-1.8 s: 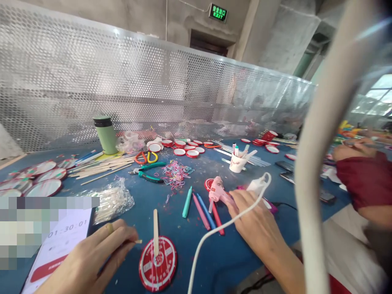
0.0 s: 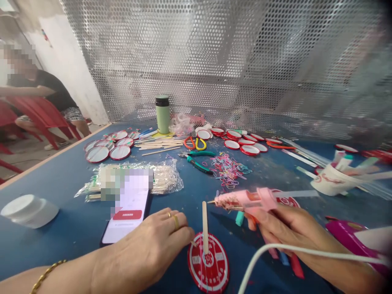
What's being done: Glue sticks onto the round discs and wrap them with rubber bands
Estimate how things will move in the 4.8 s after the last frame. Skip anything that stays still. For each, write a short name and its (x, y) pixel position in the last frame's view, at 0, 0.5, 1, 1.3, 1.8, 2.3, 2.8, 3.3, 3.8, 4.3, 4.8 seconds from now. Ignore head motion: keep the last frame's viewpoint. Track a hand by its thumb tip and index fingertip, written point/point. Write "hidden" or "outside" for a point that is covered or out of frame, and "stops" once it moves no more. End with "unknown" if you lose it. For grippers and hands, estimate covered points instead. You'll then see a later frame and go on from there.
pink hot glue gun: (254, 201) (248, 202) (248, 202) (248, 202) (247, 201) (248, 201) (248, 201) (249, 202) (249, 203) (260, 202) (263, 204)
short wooden stick piece: (193, 243) hidden hidden hidden (191, 239) (191, 239) (191, 239) (189, 229) (190, 203) (198, 199) (203, 204)
left hand: (181, 238)/(191, 248) (181, 238)/(194, 245) (182, 238)/(195, 241) (181, 239)/(196, 240) (182, 239)/(192, 242) (184, 240)/(193, 241) (183, 240)/(194, 240) (179, 226)/(189, 229) (186, 198)/(187, 202) (191, 191)/(195, 197) (195, 202)/(197, 205)
right hand: (250, 210)/(250, 231) (246, 212)/(247, 231) (246, 212)/(248, 233) (246, 213)/(249, 234) (245, 212)/(249, 233) (245, 214)/(249, 234) (245, 212)/(249, 233) (246, 215)/(251, 235) (246, 215)/(248, 235) (254, 213)/(260, 238) (257, 216)/(265, 244)

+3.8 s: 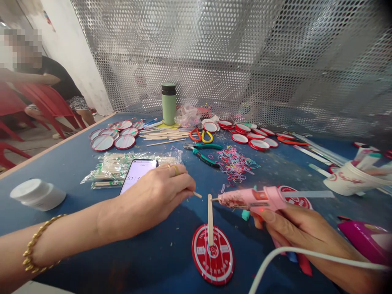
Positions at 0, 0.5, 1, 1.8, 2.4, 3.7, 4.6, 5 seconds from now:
pink hot glue gun: (258, 198) (271, 198) stops
short wooden stick piece: (198, 195) (204, 191) (209, 197) (211, 200) stops
left hand: (193, 189)/(193, 194) (197, 183)/(200, 190) (201, 194)/(202, 198) (203, 197)/(205, 201) (203, 197)/(205, 201) (204, 198)/(206, 201) (199, 196)/(201, 196) (199, 196)/(198, 197)
right hand: (254, 210)/(255, 230) (265, 209)/(268, 234) (268, 212)/(274, 240) (271, 213)/(272, 239) (269, 213)/(282, 246) (268, 214)/(283, 248) (273, 213)/(281, 243) (270, 212)/(273, 238)

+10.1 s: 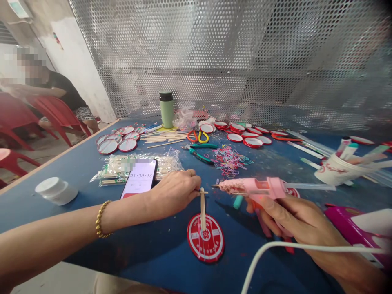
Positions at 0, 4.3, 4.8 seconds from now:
pink hot glue gun: (260, 188) (302, 181) (333, 188)
left hand: (198, 191)/(195, 193) (213, 211)/(215, 219) (285, 198)/(279, 201)
right hand: (258, 198)/(260, 222) (297, 186)/(310, 173) (331, 196)/(345, 181)

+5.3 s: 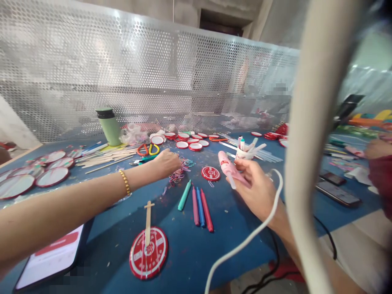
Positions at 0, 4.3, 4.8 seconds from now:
pink hot glue gun: (228, 168) (216, 182) (216, 182)
left hand: (177, 159)/(176, 167) outside/(127, 263) (153, 282)/(140, 230)
right hand: (227, 175)/(233, 163) (210, 285)/(189, 277) (169, 244)/(159, 214)

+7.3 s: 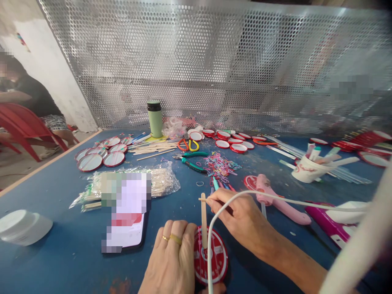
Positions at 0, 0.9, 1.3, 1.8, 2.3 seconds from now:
red round disc with wooden stick: (208, 256) (188, 245) (162, 232) (202, 237) (209, 227)
short wooden stick piece: (203, 199) (189, 186) (197, 184) (225, 190) (212, 178)
left hand: (211, 275)/(197, 230) (200, 272)/(188, 228) (134, 222)/(189, 221) (168, 223)/(216, 231) (181, 240)/(194, 227)
right hand: (209, 200)/(205, 208) (208, 210)/(202, 212) (224, 205)/(216, 214) (228, 226)/(232, 257) (219, 204)/(231, 229)

